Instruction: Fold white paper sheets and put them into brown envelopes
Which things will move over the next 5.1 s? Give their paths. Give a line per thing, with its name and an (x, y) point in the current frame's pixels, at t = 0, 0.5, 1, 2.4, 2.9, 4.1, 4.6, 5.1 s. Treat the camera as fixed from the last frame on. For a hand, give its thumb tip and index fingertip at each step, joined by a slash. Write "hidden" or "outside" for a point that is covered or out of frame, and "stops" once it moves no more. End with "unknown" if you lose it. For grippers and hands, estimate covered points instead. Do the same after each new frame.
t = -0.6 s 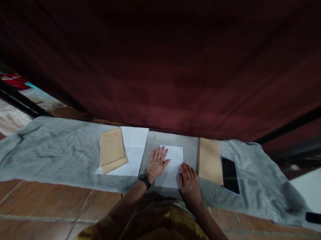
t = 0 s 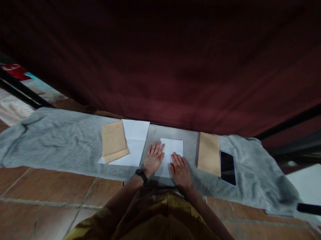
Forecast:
folded white paper sheet: (170, 157) (170, 157) (170, 158) (174, 153) (174, 156) (171, 160) (171, 150) (174, 144)
left hand: (162, 154)/(164, 145) (166, 167)/(169, 157) (169, 172)/(171, 161) (163, 150)/(160, 152) (164, 151)/(160, 151) (166, 158)/(166, 155) (165, 145)/(164, 146) (164, 142)/(164, 143)
right hand: (172, 165)/(171, 156) (178, 168)/(178, 158) (180, 169)/(180, 160) (187, 154)/(183, 153) (185, 155)/(184, 153) (178, 160)/(176, 155) (182, 147)/(183, 147) (185, 144)/(184, 144)

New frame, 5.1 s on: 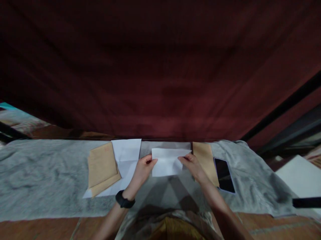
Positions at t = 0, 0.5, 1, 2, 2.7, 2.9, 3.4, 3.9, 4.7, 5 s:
folded white paper sheet: (168, 161) (167, 173) (168, 177) (167, 168) (167, 165) stops
left hand: (158, 160)/(158, 162) (150, 179)/(161, 174) (173, 177)/(177, 169) (157, 171)/(157, 171) (156, 166)/(157, 166) (156, 166)/(156, 167) (156, 166)/(156, 167) (159, 167)/(161, 161) (164, 172)/(160, 159) (163, 172)/(160, 161)
right hand: (179, 159)/(178, 159) (182, 181)/(173, 173) (182, 201)/(171, 185) (178, 172)/(177, 173) (177, 164)/(180, 162) (177, 162)/(180, 161) (169, 166)/(169, 157) (167, 170)/(168, 160) (176, 171)/(178, 161) (168, 176)/(167, 166)

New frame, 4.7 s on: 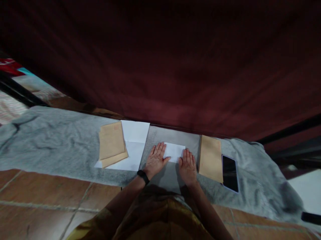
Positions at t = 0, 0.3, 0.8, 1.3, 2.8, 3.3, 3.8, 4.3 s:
folded white paper sheet: (173, 153) (173, 152) (173, 152) (170, 160) stops
left hand: (169, 158)/(166, 146) (168, 158)/(166, 147) (160, 161)/(168, 159) (162, 148)/(164, 150) (171, 167)/(168, 154) (168, 177)/(168, 165) (164, 178)/(166, 166) (161, 160)/(163, 152)
right hand: (181, 160)/(185, 150) (172, 163)/(172, 153) (176, 163)/(177, 155) (182, 154)/(182, 157) (177, 164)/(180, 154) (160, 161)/(156, 156) (166, 165)/(163, 157) (176, 164)/(174, 155)

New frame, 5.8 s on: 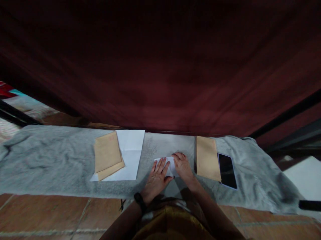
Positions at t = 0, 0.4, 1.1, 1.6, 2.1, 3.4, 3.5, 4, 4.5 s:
left hand: (171, 178)/(169, 164) (169, 177)/(168, 164) (164, 172)/(162, 159) (171, 182)/(171, 168) (169, 197)/(166, 178) (168, 169)/(164, 158) (165, 169)/(162, 157) (163, 168)/(160, 157) (159, 171)/(158, 159)
right hand: (175, 160)/(171, 157) (178, 162)/(173, 158) (173, 172)/(173, 161) (176, 174)/(178, 162) (160, 174)/(157, 165) (173, 186)/(173, 172) (174, 187)/(176, 172) (169, 174)/(170, 163) (174, 173)/(179, 161)

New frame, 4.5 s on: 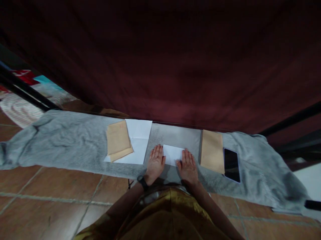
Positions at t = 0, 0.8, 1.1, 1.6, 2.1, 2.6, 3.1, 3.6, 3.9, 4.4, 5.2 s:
left hand: (164, 158)/(163, 148) (163, 153)/(165, 154) (163, 147)/(162, 144) (161, 153)/(163, 145) (161, 153)/(164, 148) (163, 154)/(165, 148) (166, 156)/(165, 148) (166, 156)/(165, 148) (165, 155)/(165, 148) (163, 160)/(159, 149) (169, 175)/(167, 162)
right hand: (178, 162)/(183, 151) (191, 161)/(186, 156) (184, 159)/(182, 161) (184, 163)/(183, 157) (183, 163)/(180, 159) (183, 163)/(180, 159) (183, 163)/(181, 159) (182, 160)/(180, 156) (172, 156)/(171, 150) (171, 159)/(172, 150) (161, 158)/(159, 152)

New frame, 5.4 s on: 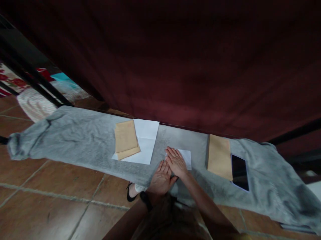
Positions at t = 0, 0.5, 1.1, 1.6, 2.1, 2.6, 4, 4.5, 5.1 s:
folded white paper sheet: (179, 159) (177, 159) (177, 158) (177, 158) (180, 159) (185, 147) (177, 162) stops
left hand: (176, 177)/(174, 164) (177, 169)/(175, 159) (172, 160)/(168, 150) (175, 172)/(173, 159) (173, 157)/(175, 151) (175, 150)/(177, 151) (180, 173)/(179, 160) (171, 168)/(169, 157) (121, 158)/(128, 152)
right hand: (167, 157)/(165, 150) (182, 163)/(183, 154) (182, 163)/(183, 153) (182, 164)/(183, 155) (184, 179)/(184, 167) (191, 179)/(191, 167) (182, 165)/(184, 155) (181, 164)/(183, 155) (174, 166)/(176, 156)

